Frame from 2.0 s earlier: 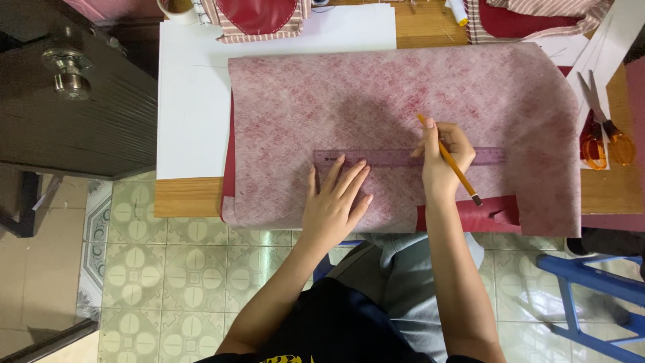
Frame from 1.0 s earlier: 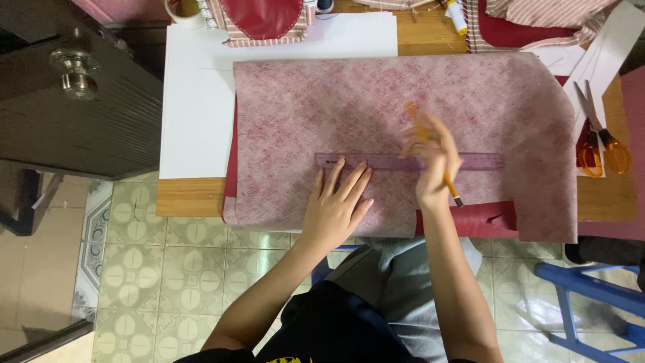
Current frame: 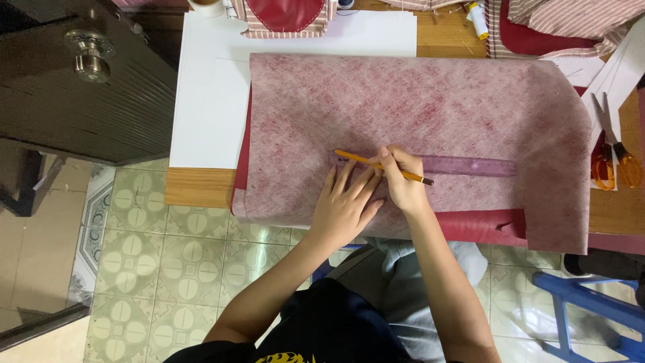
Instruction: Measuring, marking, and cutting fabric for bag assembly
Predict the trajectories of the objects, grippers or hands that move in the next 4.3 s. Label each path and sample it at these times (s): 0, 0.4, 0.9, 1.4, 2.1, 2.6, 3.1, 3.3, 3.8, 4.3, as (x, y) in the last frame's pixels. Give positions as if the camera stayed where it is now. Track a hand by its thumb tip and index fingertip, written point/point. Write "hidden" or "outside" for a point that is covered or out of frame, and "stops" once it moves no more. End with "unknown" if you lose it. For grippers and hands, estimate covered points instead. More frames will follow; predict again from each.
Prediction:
orange pencil: (384, 166) (382, 166) (382, 166) (390, 162) (422, 148) (431, 146) (499, 57) (486, 67) (500, 63) (511, 62)
small striped bag with red heart: (286, 10) (286, 10) (286, 10) (286, 10) outside outside (375, 33) (397, 63) (408, 75) (404, 29)
left hand: (383, 202)/(380, 174) (382, 202)/(379, 176) (382, 202)/(380, 175) (382, 201)/(384, 173) (258, 12)/(226, 1) (223, 9)/(238, 18) (305, 30)/(313, 37) (321, 51)/(322, 47) (345, 80)/(341, 33) (351, 91)/(328, 45)
right hand: (381, 149)/(370, 164) (379, 148)/(371, 167) (379, 147)/(370, 165) (391, 144)/(382, 164) (440, 135)/(416, 144) (450, 136)/(430, 132) (450, 91)/(472, 75) (437, 84)/(474, 84) (480, 67)/(492, 82) (515, 62)/(502, 44)

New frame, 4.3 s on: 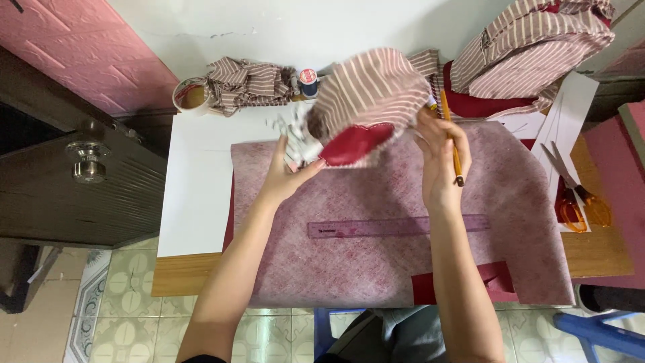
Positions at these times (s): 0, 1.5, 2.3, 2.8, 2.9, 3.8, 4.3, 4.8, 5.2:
orange pencil: (451, 138) (446, 138) (425, 142) (430, 149) (434, 143) (442, 140) (446, 125) (457, 139) (432, 152)
small striped bag with red heart: (363, 111) (349, 110) (363, 112) (356, 103) (363, 111) (371, 109) (370, 161) (375, 130) (364, 142)
left hand: (323, 169)/(299, 132) (310, 152)/(300, 144) (306, 137)/(351, 175) (321, 144)/(344, 160) (322, 144)/(342, 169) (332, 173)/(321, 152) (330, 169)/(310, 117) (334, 174)/(332, 161) (351, 182)/(359, 175)
right hand: (453, 139)/(441, 123) (417, 152)/(431, 119) (403, 162)/(409, 130) (404, 153)/(410, 139) (408, 148)/(416, 133) (420, 144)/(430, 120) (394, 157)/(418, 123) (395, 151)/(421, 135) (380, 173)/(389, 149)

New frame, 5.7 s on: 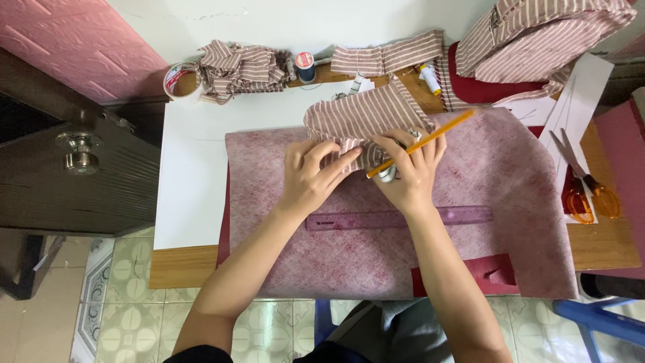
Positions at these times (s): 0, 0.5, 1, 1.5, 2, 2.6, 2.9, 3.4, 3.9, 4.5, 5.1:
orange pencil: (421, 143) (439, 139) (435, 139) (441, 137) (465, 144) (456, 140) (455, 138) (451, 135) (446, 135) (359, 127) (364, 140)
small striped bag with red heart: (368, 125) (358, 134) (356, 134) (359, 149) (360, 141) (358, 139) (356, 140) (355, 153) (361, 157) (323, 130) (331, 127)
left hand: (348, 164)/(358, 151) (342, 161)/(354, 163) (348, 182)/(349, 163) (321, 166)/(301, 131) (328, 161)/(316, 137) (326, 159)/(323, 137) (327, 160)/(319, 134) (326, 166)/(325, 138) (337, 177)/(336, 165) (308, 152)/(307, 144) (318, 152)/(316, 135)
right hand: (378, 157)/(376, 137) (373, 165)/(390, 139) (368, 168)/(388, 138) (389, 168)/(419, 133) (408, 151)/(445, 151) (407, 142)/(438, 158) (404, 145)/(435, 159) (411, 140)/(432, 151) (402, 145)/(426, 155) (323, 162)/(339, 147) (336, 155)/(347, 155)

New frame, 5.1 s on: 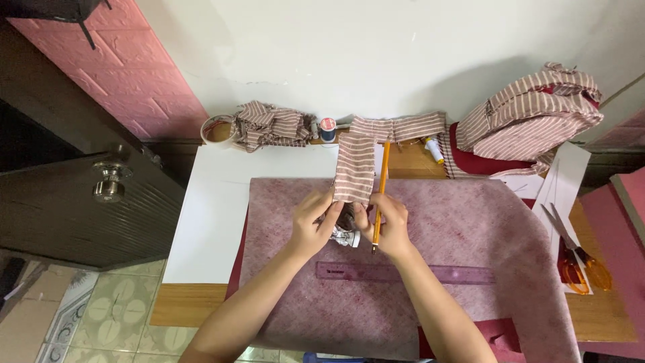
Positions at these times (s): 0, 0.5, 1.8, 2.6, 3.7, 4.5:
orange pencil: (381, 196) (385, 192) (429, 169) (425, 165) stops
small striped bag with red heart: (354, 182) (360, 184) (341, 179) (361, 156) (366, 151) (322, 124)
left hand: (341, 202)/(342, 187) (347, 204)/(347, 192) (289, 168)/(296, 161) (283, 164)/(299, 150) (296, 164)/(297, 145) (291, 160)/(315, 160)
right hand: (355, 207)/(364, 207) (357, 204)/(369, 208) (390, 170)/(404, 156) (393, 172)/(411, 146) (391, 173)/(411, 148) (401, 168)/(403, 149)

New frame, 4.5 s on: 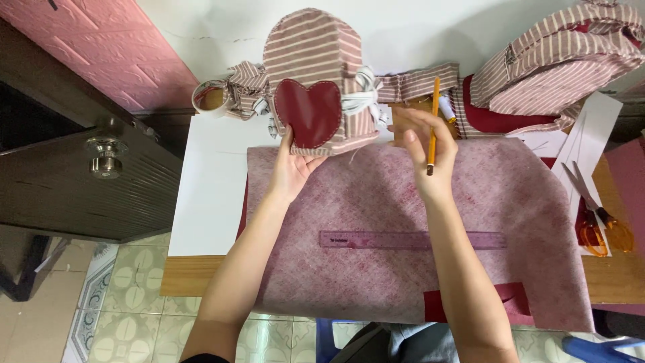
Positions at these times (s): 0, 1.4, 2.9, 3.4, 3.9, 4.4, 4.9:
orange pencil: (433, 125) (425, 129) (432, 147) (434, 146) (433, 147) (435, 141) (432, 138)
small striped bag with red heart: (319, 86) (340, 105) (345, 126) (352, 124) (349, 114) (352, 113) (339, 104)
left hand: (287, 127)/(313, 126) (297, 128)/(323, 130) (303, 168)/(301, 151) (306, 165)/(305, 146) (308, 164)/(307, 156) (300, 178)/(292, 155) (304, 147)/(302, 129)
right hand: (405, 131)/(408, 109) (404, 136)/(401, 127) (415, 147)/(403, 123) (419, 135)/(404, 122) (422, 131)/(408, 118) (420, 134)/(421, 112) (432, 134)/(415, 117)

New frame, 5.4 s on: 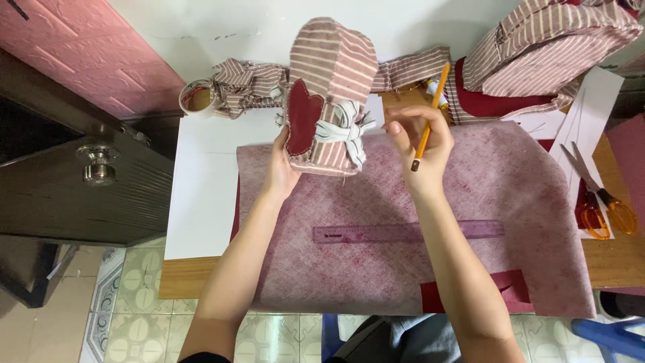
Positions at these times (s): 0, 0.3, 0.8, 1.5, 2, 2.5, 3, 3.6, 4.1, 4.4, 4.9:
orange pencil: (431, 117) (425, 121) (421, 130) (413, 137) (416, 135) (419, 140) (420, 139) (419, 137) (418, 140) stops
left hand: (286, 126)/(309, 124) (286, 125)/(309, 127) (283, 128)/(308, 135) (284, 129)/(311, 138) (283, 130)/(311, 138) (282, 130)/(310, 135) (282, 132)/(309, 138) (281, 129)/(308, 135) stops
right hand: (391, 123)/(404, 112) (381, 132)/(388, 113) (362, 148)/(373, 127) (362, 151)/(361, 146) (369, 147)/(367, 142) (366, 149)/(367, 146) (375, 144)/(374, 143) (380, 145)/(376, 144) (363, 149)/(369, 141) (366, 142)/(364, 145) (368, 145)/(366, 150)

